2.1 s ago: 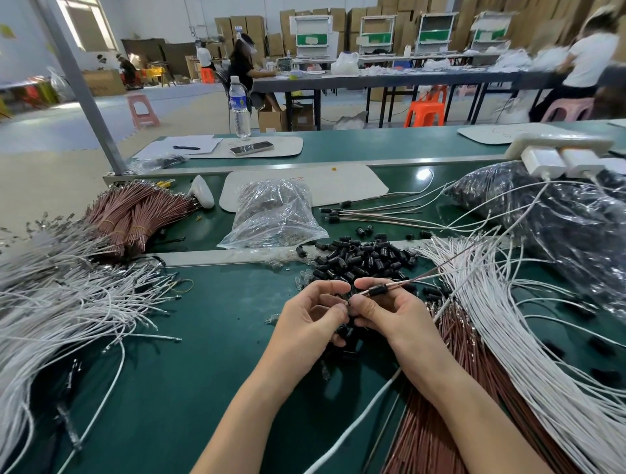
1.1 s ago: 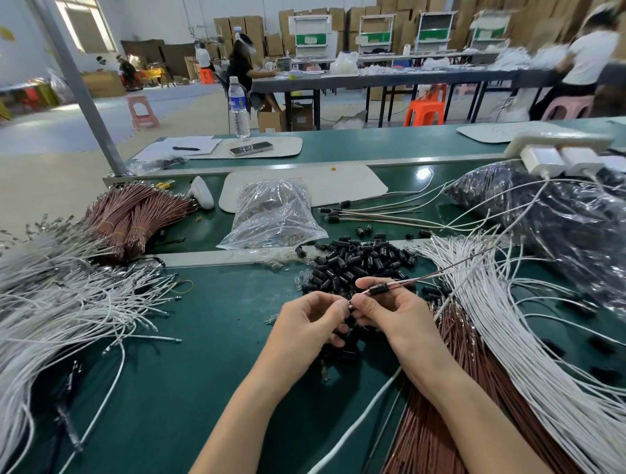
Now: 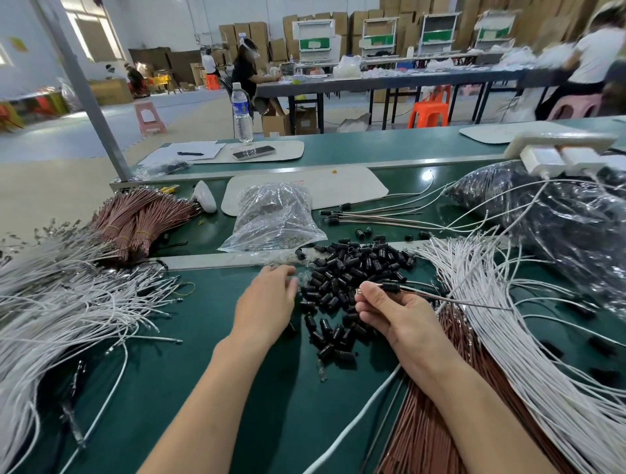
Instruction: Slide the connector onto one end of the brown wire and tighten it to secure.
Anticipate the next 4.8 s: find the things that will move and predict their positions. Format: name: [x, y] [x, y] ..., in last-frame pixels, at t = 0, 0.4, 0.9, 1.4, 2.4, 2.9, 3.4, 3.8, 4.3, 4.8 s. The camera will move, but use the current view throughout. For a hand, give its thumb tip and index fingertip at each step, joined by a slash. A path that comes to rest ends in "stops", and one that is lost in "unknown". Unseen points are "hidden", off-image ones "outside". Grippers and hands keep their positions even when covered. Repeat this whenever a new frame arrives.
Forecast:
black connector sleeve: [389, 287] [392, 286] [387, 288] [388, 290] [386, 290] [383, 292] [379, 292] [374, 289] [378, 290] [361, 285]
brown and white wire pair: [435, 296] [441, 298] [433, 296] [432, 297] [430, 295] [427, 294] [423, 294] [417, 289] [417, 291] [404, 282]
small clear plastic insert: hidden [304, 283] [346, 296] [349, 297] [350, 296] [350, 297] [346, 298] [339, 298] [340, 298] [326, 295]
left hand: [293, 274]/[295, 268] [314, 276]/[312, 275] [345, 301]/[349, 289] [346, 301]/[350, 291] [347, 304]/[350, 287] [347, 304]/[350, 286] [347, 306]/[350, 289] [341, 304]/[343, 294] [347, 307]/[344, 289] [334, 299]/[335, 290]
right hand: [365, 285]/[354, 290] [369, 281]/[357, 287] [364, 285]/[352, 291] [365, 286]/[352, 293] [363, 288]/[351, 291] [359, 290]/[346, 293] [357, 289]/[343, 294] [354, 289]/[338, 294] [356, 291]/[344, 297] [368, 274]/[348, 281]

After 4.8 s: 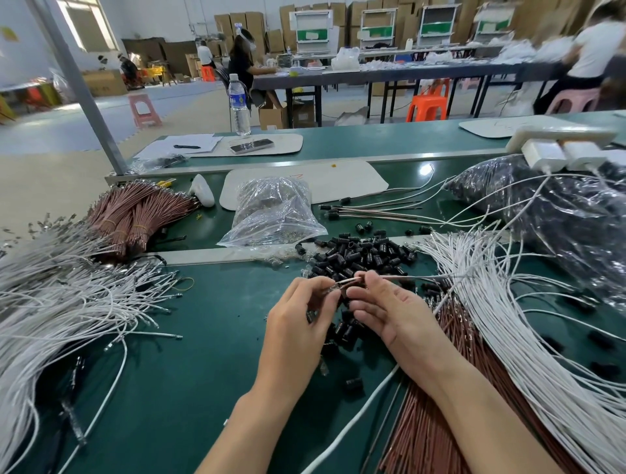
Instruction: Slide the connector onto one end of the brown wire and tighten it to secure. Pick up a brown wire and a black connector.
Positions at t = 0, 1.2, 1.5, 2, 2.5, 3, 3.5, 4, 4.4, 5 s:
black connector sleeve: [363, 281] [346, 291] [333, 298] [321, 295] [318, 294] [290, 285] [217, 270] [331, 210] [329, 218] [329, 218]
brown and white wire pair: [407, 278] [413, 284] [404, 287] [398, 290] [398, 289] [367, 278] [320, 258] [386, 213] stops
left hand: [336, 294]/[336, 285] [346, 297]/[341, 285] [345, 295]/[342, 294] [336, 291]/[329, 295] [331, 289]/[324, 314] [301, 273]/[308, 298] [229, 260]/[241, 271] [325, 180]/[318, 193] [375, 266]/[368, 280] [432, 301]/[414, 315]
right hand: [371, 269]/[349, 276] [357, 288]/[353, 280] [352, 289]/[342, 284] [355, 289]/[343, 288] [358, 288]/[344, 288] [368, 275]/[353, 271] [406, 257]/[398, 245] [426, 177]/[430, 189] [454, 211]/[447, 198] [468, 237]/[456, 226]

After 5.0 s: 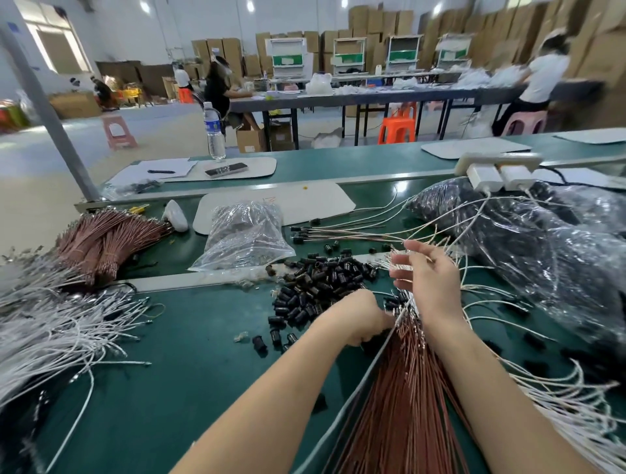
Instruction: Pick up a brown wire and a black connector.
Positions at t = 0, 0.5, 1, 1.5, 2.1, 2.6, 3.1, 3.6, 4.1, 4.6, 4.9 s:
single brown wire: [396, 342] [318, 268] [263, 301] [263, 300] [259, 295] [257, 293] [264, 301] [264, 301] [347, 299] [357, 276] [458, 265]
black connector sleeve: hidden hidden hidden [340, 310] [339, 283] [323, 290] [318, 290] [310, 296] [306, 299] [321, 290] [415, 261]
left hand: [389, 314]/[373, 329] [245, 229]/[257, 232] [207, 293]/[213, 291] [206, 297]/[212, 294] [202, 295]/[209, 292] [202, 295]/[208, 293] [212, 298]/[218, 295] [214, 295]/[221, 293] [276, 301]/[283, 296] [287, 305]/[292, 301] [313, 283]/[319, 288]
right hand: [416, 255]/[405, 245] [369, 280]/[359, 267] [337, 306]/[331, 284] [330, 310]/[334, 303] [340, 286]/[336, 271] [326, 297]/[323, 283] [322, 300]/[319, 279] [313, 306]/[308, 285] [310, 309]/[307, 288] [327, 295]/[321, 276] [407, 267]/[412, 254]

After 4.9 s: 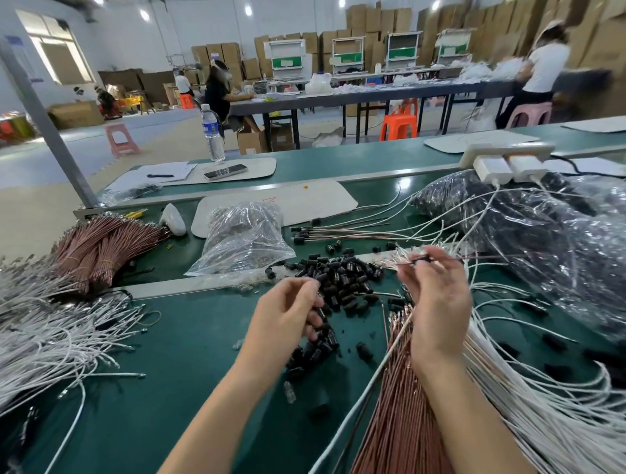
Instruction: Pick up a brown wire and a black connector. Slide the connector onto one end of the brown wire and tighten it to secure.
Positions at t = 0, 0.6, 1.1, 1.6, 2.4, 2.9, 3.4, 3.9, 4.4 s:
single brown wire: [469, 262] [549, 290] [535, 269] [422, 254] [506, 270] [561, 281] [567, 293] [556, 277] hidden
black connector sleeve: [423, 259] [475, 274] [463, 263] [369, 274] [436, 271] [464, 272] [477, 281] [457, 273] hidden
single white wire: hidden [444, 323] [388, 277] [248, 293] [308, 276] hidden hidden hidden [381, 263]
single white wire: hidden hidden [395, 295] [313, 314] [330, 282] [332, 287] [333, 293] stops
left hand: [314, 286]/[320, 290] [417, 282]/[407, 297] [318, 196]/[329, 204] [153, 294]/[160, 296] [272, 279]/[278, 274] [411, 254]/[433, 240] [398, 278]/[400, 272] [410, 215]/[413, 215] [392, 209]/[391, 212]
right hand: [414, 266]/[420, 252] [475, 275]/[486, 264] [455, 264]/[466, 252] [371, 278]/[369, 265] [435, 272]/[442, 260] [462, 274]/[470, 258] [479, 279]/[489, 268] [453, 273]/[460, 261] [409, 271]/[408, 256]

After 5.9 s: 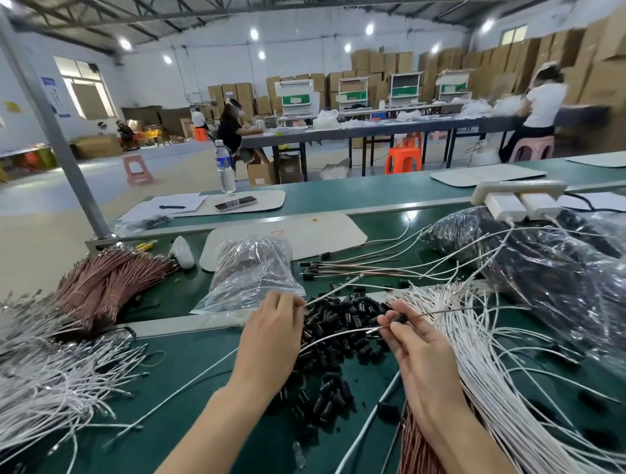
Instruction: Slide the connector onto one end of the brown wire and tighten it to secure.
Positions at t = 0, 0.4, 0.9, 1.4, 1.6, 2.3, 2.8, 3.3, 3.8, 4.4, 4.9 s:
single brown wire: [448, 311] [424, 309] [425, 309] [420, 317] [419, 319] [371, 330] [362, 330] [356, 337] [349, 332] [329, 330] [379, 336]
black connector sleeve: [398, 320] [380, 315] [377, 315] [373, 317] [371, 321] [336, 341] [328, 345] [320, 346] [302, 340] [269, 330] [323, 345]
single white wire: [233, 353] [228, 392] [227, 393] [228, 390] [227, 387] [235, 387] [234, 390] [236, 396] [355, 320] [380, 306] [392, 274]
left hand: [302, 305]/[303, 304] [302, 345]/[307, 339] [300, 345]/[305, 337] [304, 346]/[309, 339] [299, 344]/[304, 337] [305, 348]/[320, 335] [308, 351]/[321, 329] [307, 357]/[322, 329] [289, 345]/[299, 326] [253, 338]/[269, 324] [313, 352]/[324, 335]
right hand: [394, 326]/[388, 305] [381, 322]/[372, 301] [380, 321]/[369, 298] [376, 325]/[365, 303] [373, 327]/[362, 308] [343, 348]/[334, 324] [344, 336]/[333, 327] [345, 338]/[336, 332] [420, 307]/[411, 303] [493, 293]/[484, 287] [333, 337]/[323, 327]

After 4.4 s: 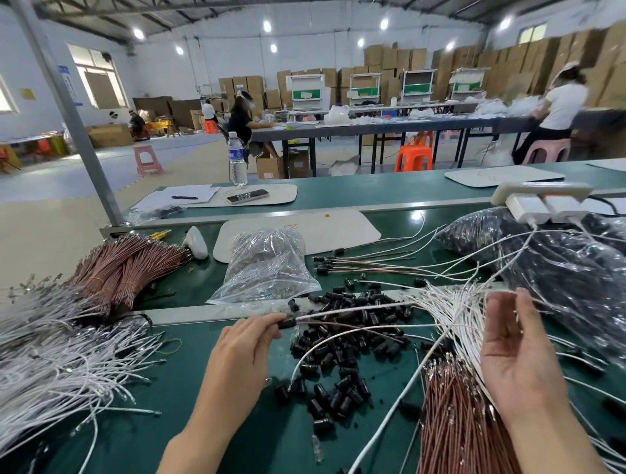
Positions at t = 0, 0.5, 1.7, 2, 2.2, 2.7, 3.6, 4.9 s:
single brown wire: [347, 325] [400, 333] [400, 314] [405, 321] [407, 321] [411, 322] [418, 325] [422, 325]
black connector sleeve: [287, 323] [342, 340] [368, 334] [365, 341] [363, 342] [366, 341] [369, 340] [377, 337]
single white wire: [401, 304] [416, 272] [446, 299] [446, 293] [446, 292] [448, 297] [446, 293] [454, 303]
left hand: [270, 330]/[288, 317] [331, 347]/[343, 330] [336, 348]/[345, 347] [335, 348]/[345, 350] [332, 348]/[343, 351] [332, 349]/[341, 355] [338, 348]/[345, 353] [287, 339]/[297, 335]
right hand: [519, 295]/[509, 289] [354, 332]/[342, 322] [358, 336]/[350, 319] [349, 348]/[349, 328] [348, 347]/[348, 328] [349, 347]/[350, 325] [350, 346]/[352, 326] [361, 343]/[362, 327]

